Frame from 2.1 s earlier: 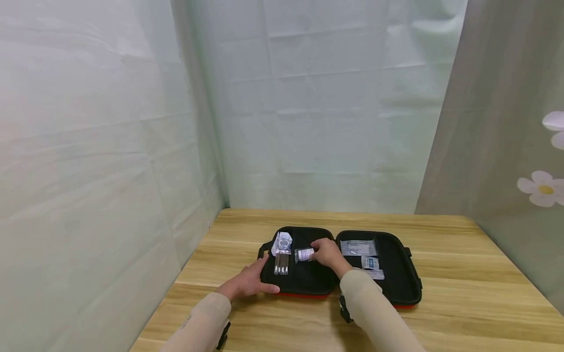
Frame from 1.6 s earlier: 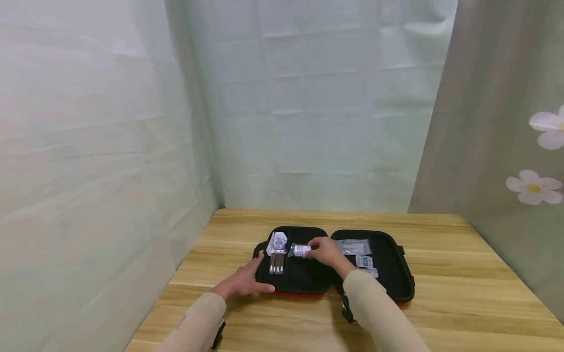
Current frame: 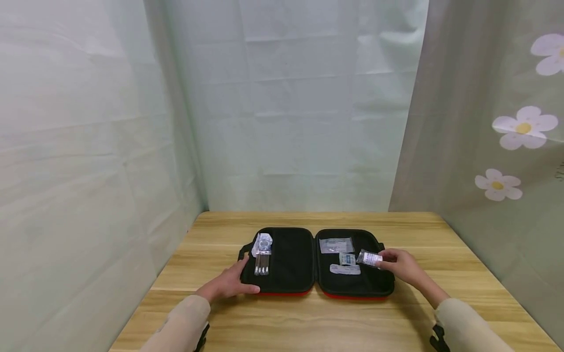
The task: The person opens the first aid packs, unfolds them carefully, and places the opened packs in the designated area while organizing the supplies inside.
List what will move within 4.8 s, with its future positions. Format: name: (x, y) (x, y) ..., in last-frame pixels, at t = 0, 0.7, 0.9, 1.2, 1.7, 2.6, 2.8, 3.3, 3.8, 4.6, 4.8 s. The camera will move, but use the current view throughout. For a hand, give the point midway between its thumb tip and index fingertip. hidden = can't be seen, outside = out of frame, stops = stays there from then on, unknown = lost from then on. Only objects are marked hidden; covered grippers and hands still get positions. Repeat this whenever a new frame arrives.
wrapped gauze bandage roll: (370, 259) (379, 267) (379, 267) (378, 269) (374, 278) (359, 280) (360, 280) (358, 280) (354, 280) (347, 280) (347, 279)
right hand: (369, 263) (378, 270) (378, 270) (376, 271) (370, 280) (357, 280) (360, 277) (361, 279) (358, 277) (352, 272) (354, 272)

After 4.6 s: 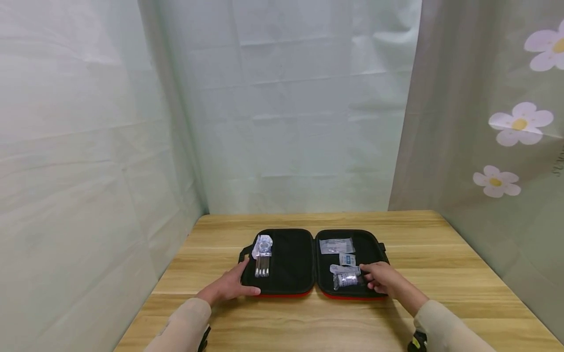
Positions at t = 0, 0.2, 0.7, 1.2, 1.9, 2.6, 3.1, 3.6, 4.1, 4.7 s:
right hand: (352, 272) (354, 271) (366, 262) (370, 271) (372, 278) stops

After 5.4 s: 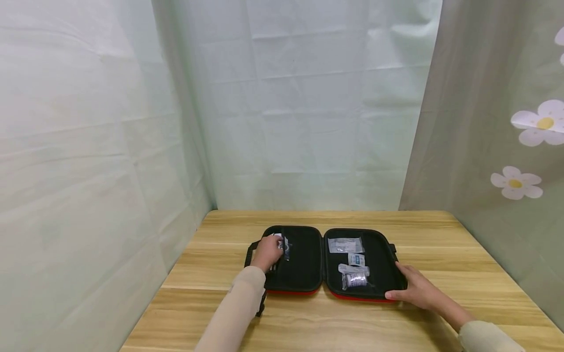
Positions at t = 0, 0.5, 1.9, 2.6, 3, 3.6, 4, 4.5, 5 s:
small white sachet: (278, 236) (278, 236) (278, 236) (281, 239) (281, 240) (284, 238) (288, 238) stops
left hand: (272, 245) (269, 246) (260, 235) (266, 238) (265, 239) (267, 239) (269, 237) (268, 231) (265, 233)

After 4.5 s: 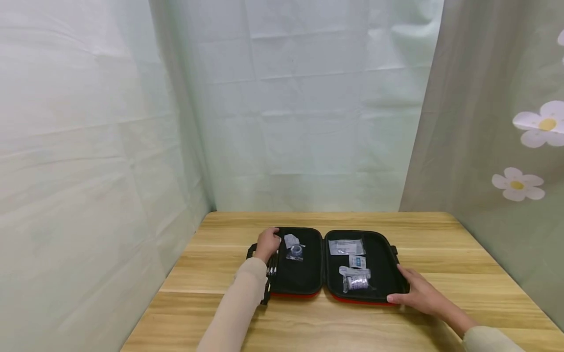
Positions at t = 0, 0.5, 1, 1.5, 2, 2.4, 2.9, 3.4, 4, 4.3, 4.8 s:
left hand: (268, 233) (265, 235) (262, 243) (263, 245) (259, 247) (259, 248) (260, 251) (261, 251) (257, 243) (255, 249) (249, 250)

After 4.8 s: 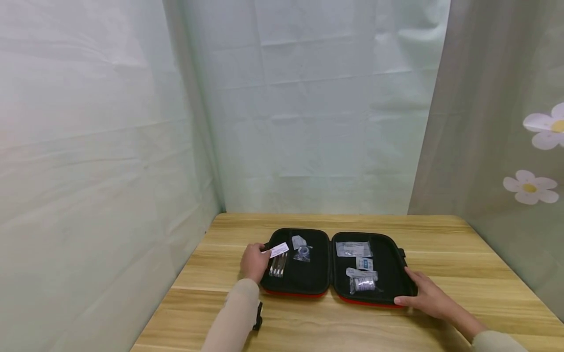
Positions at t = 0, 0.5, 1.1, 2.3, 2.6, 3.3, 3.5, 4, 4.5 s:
white adhesive bandage strip: (279, 249) (273, 249) (275, 262) (283, 262) (287, 263) (300, 268) (302, 268) stops
left hand: (257, 250) (254, 250) (255, 261) (261, 258) (265, 259) (276, 263) (275, 262) (274, 255) (264, 245)

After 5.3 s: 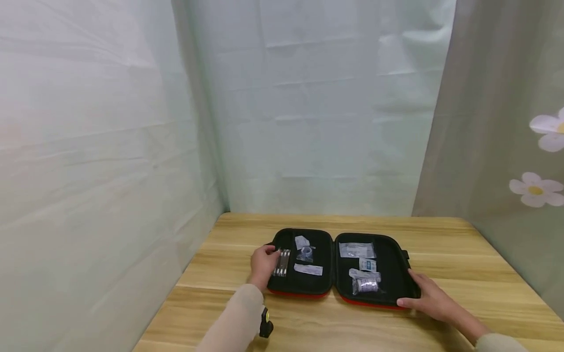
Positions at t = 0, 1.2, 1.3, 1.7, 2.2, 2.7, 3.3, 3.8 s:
left hand: (267, 251) (270, 262) (270, 263) (272, 267) (267, 261) (258, 252) (249, 255) (252, 260)

